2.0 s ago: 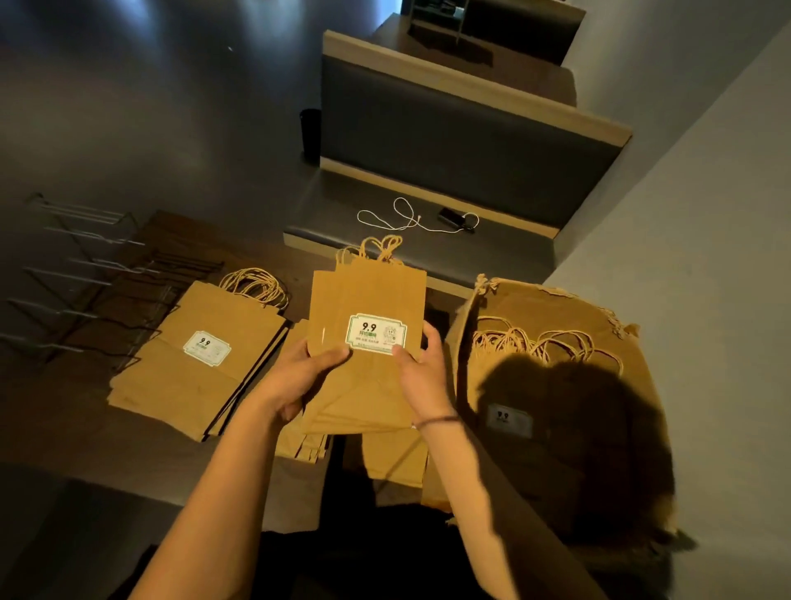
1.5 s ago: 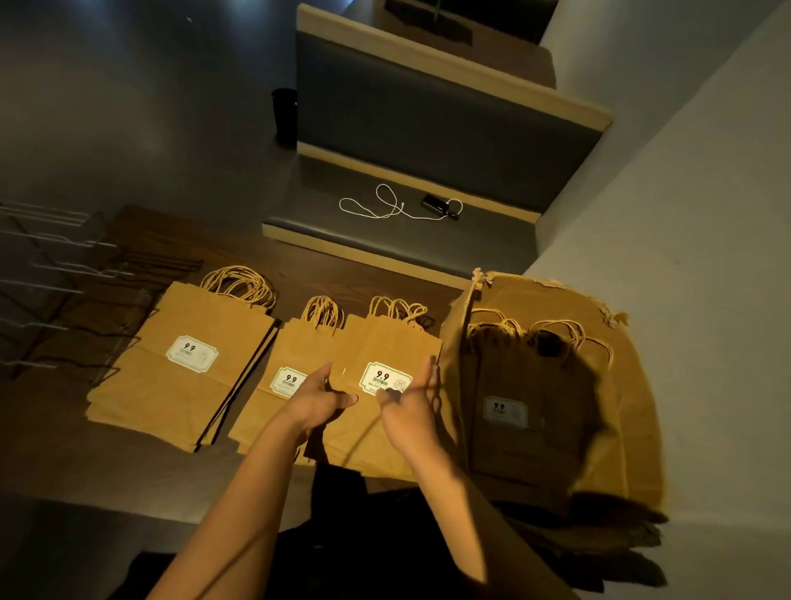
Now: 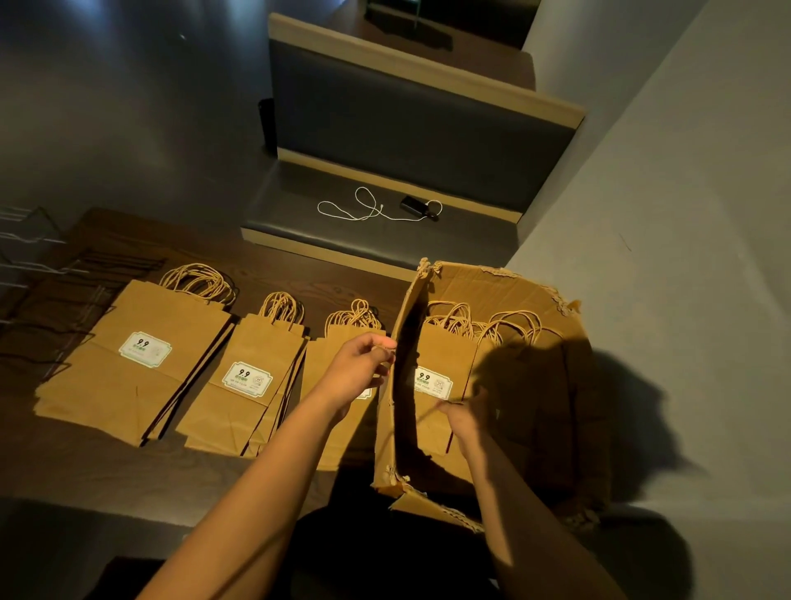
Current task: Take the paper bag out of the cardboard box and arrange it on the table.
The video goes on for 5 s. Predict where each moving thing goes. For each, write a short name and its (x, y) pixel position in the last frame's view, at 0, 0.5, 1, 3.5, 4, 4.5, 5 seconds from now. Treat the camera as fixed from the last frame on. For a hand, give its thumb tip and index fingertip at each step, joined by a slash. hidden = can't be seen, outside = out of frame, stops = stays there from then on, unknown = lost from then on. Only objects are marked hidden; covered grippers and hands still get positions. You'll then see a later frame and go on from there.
medium brown paper bag: (441, 387) (493, 298) (313, 318) (231, 391) stops
large brown paper bag: hidden hidden hidden (387, 346) (384, 349) (349, 332) (175, 309)
large brown paper bag: hidden hidden hidden hidden (519, 412) (517, 316) (286, 305)
left hand: (386, 350)/(397, 349) (392, 315)/(399, 316) (286, 348)/(282, 314) (350, 361)/(366, 321) (342, 368)/(358, 329) (304, 346)/(314, 310) (175, 322)/(190, 293)
right hand: (432, 407)/(475, 393) (509, 320)/(516, 309) (326, 355)/(336, 322) unknown

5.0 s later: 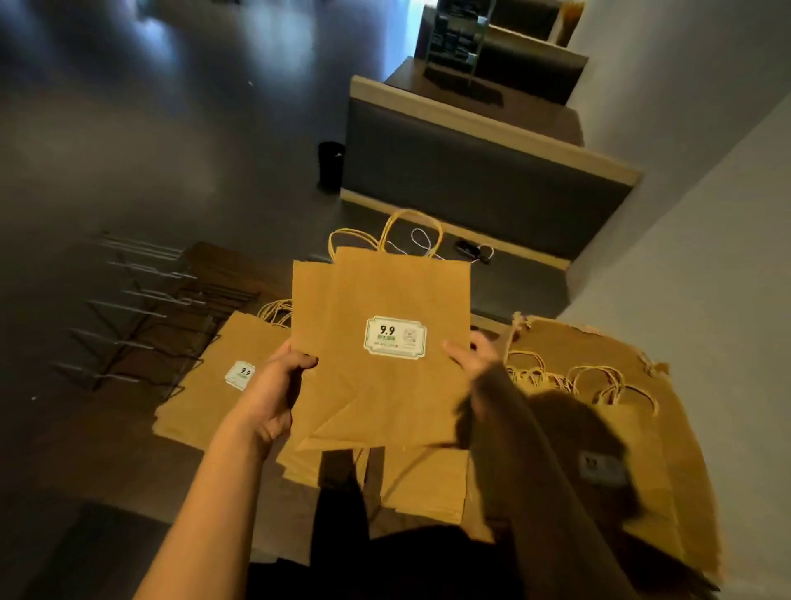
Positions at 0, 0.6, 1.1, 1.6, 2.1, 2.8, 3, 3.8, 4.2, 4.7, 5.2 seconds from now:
large brown paper bag: (395, 349) (252, 384) (235, 385) stops
medium brown paper bag: hidden hidden hidden hidden (530, 447) (586, 432) (587, 409) (457, 407) (415, 388) (442, 383) (399, 402)
medium brown paper bag: hidden hidden hidden hidden hidden (549, 456) (543, 456) (523, 455) (574, 446) (483, 400) (451, 412)
left hand: (316, 363)/(327, 336) (194, 415)/(195, 397) (212, 403)/(214, 394) (396, 353)/(405, 353) (499, 402)/(508, 399) (503, 399)/(509, 396) (559, 393)/(551, 385) (458, 431)/(452, 401) (422, 409)/(413, 380) (475, 388)/(471, 393) (428, 422)/(428, 399)
right hand: (444, 344)/(447, 338) (278, 408)/(290, 401) (295, 388)/(304, 376) (539, 370)/(541, 369) (512, 466)/(564, 454) (597, 427)/(602, 433) (606, 388)/(602, 391) (507, 463)/(531, 454) (582, 438)/(587, 433) (461, 395)/(451, 377) (525, 454)/(535, 454)

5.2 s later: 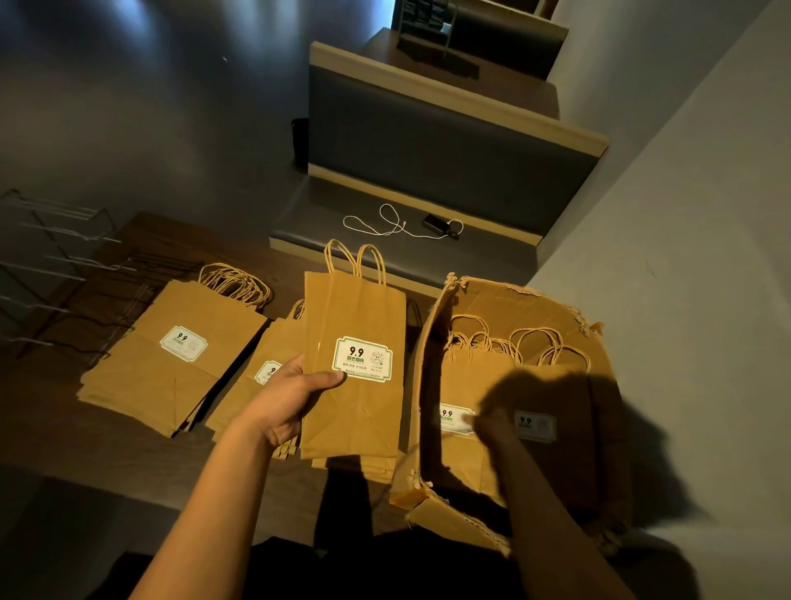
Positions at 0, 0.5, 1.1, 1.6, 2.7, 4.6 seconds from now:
medium brown paper bag: (314, 359) (321, 361) (276, 336) hidden hidden hidden
medium brown paper bag: (360, 366) (370, 372) (303, 340) hidden hidden hidden
medium brown paper bag: (460, 421) (454, 417) (363, 335) (289, 388) (275, 388) (275, 388)
narrow brown paper bag: hidden hidden hidden hidden (448, 421) (378, 355)
left hand: (342, 379)/(347, 357) (351, 386)/(355, 366) (297, 361)/(304, 341) (259, 421)/(249, 391) (429, 398)/(421, 363) (373, 362)/(373, 345)
right hand: (460, 418)/(473, 419) (453, 426)/(463, 424) (375, 349)/(390, 334) (299, 404)/(328, 390) (449, 431)/(467, 411) (505, 422)/(505, 402)

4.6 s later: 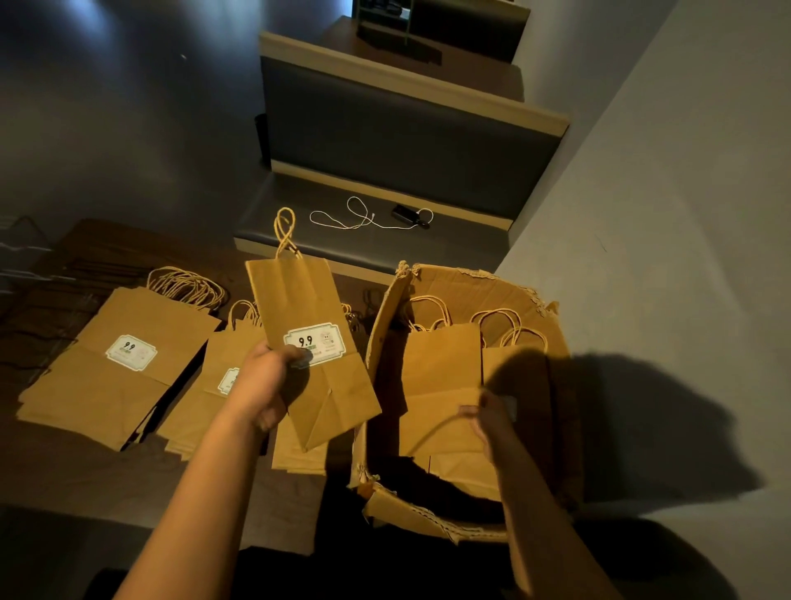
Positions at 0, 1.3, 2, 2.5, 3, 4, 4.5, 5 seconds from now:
narrow brown paper bag: (314, 350) (316, 382) stops
large brown paper bag: (441, 391) (273, 308) (136, 351) (121, 362) stops
large brown paper bag: (517, 414) (517, 414) (517, 414) (517, 414) (490, 407) (499, 262) (337, 258) (327, 270)
left hand: (311, 358)/(310, 339) (244, 311)/(262, 319) (36, 345)/(23, 321) (130, 379)/(120, 365) (346, 334)/(354, 329) (413, 313)/(411, 301) (283, 307)/(281, 283) (272, 304)/(270, 281)
right hand: (461, 408)/(461, 388) (181, 338)/(206, 313) (150, 382)/(148, 367) (173, 360)/(172, 348) (459, 386)/(491, 364) (539, 279)/(549, 251) unknown

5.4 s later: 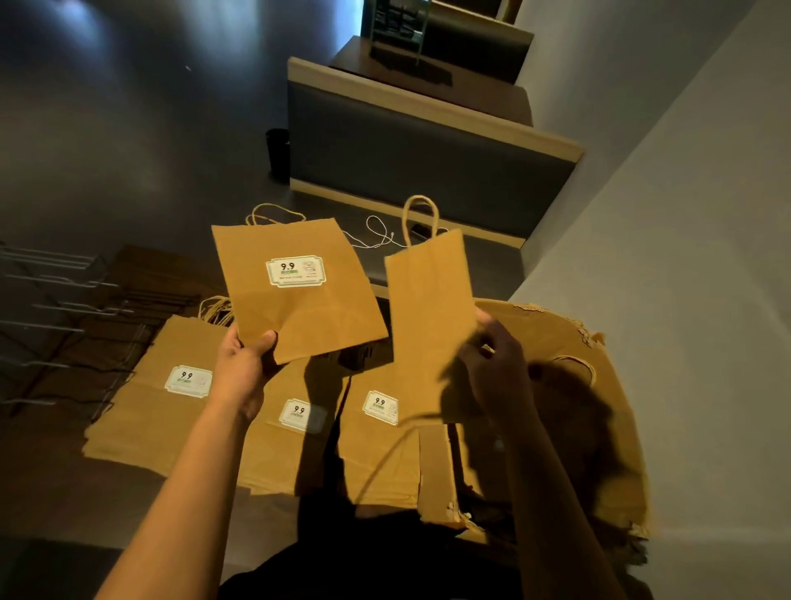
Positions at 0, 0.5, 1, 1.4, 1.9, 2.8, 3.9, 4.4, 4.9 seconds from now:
large brown paper bag: (300, 287) (235, 336) (189, 386) (176, 392) stops
narrow brown paper bag: (435, 328) (381, 417) stops
narrow brown paper bag: (511, 438) (511, 438) (511, 438) (511, 438) (493, 432) (446, 388) (409, 376) (415, 377) (387, 372)
narrow brown paper bag: hidden hidden hidden hidden hidden (535, 447) (506, 418) (490, 393) (456, 400)
left hand: (272, 335)/(265, 310) (181, 380)/(183, 357) (126, 430)/(119, 413) (188, 406)/(184, 398) (343, 338)/(352, 334) (515, 385)/(500, 379) (440, 406)/(441, 377) (466, 381)/(475, 389) (456, 411)/(453, 392)
right hand: (461, 340)/(464, 316) (295, 396)/(303, 403) (200, 429)/(207, 423) (234, 410)/(241, 400) (494, 364)/(492, 358) (513, 377)/(479, 376) (522, 434)/(529, 401) (505, 404)/(505, 379) (499, 437)/(525, 428)

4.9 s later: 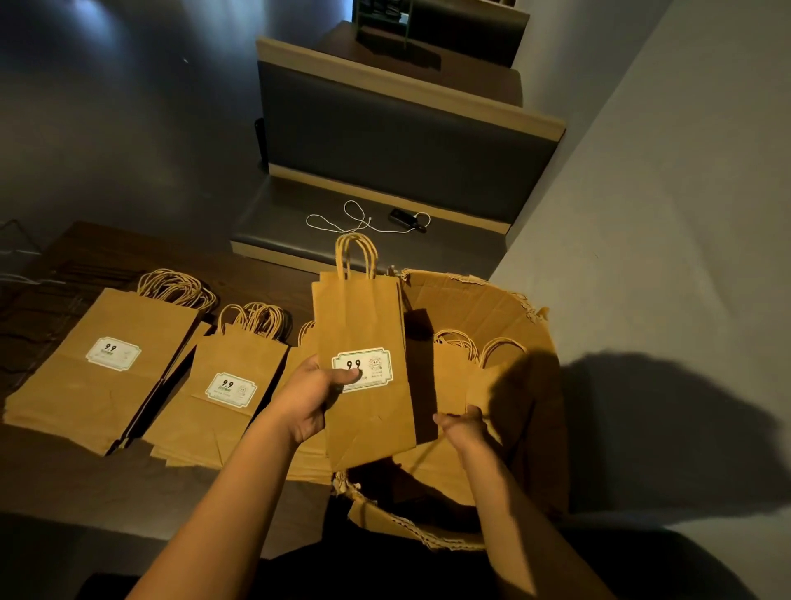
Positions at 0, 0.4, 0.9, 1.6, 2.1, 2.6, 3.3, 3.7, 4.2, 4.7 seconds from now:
narrow brown paper bag: (365, 369) (301, 359) (300, 387) stops
large brown paper bag: (442, 396) (424, 384) (392, 285) (207, 309) (130, 337) (106, 366) stops
large brown paper bag: hidden (439, 428) (439, 428) (439, 428) (439, 428) (439, 428) (437, 423) (436, 420) (485, 309) (357, 285)
left hand: (360, 380)/(363, 361) (284, 374)/(288, 353) (284, 388)/(268, 356) (121, 349)/(162, 323) outside (121, 387)/(124, 378) (346, 348)/(358, 346) (353, 347)/(375, 348) (358, 324)/(366, 323) (327, 329)/(323, 299)
right hand: (432, 415)/(466, 407) (430, 398)/(449, 382) (397, 301)/(401, 284) (124, 317)/(139, 280) (140, 354)/(152, 339) (198, 343)/(192, 338) unknown

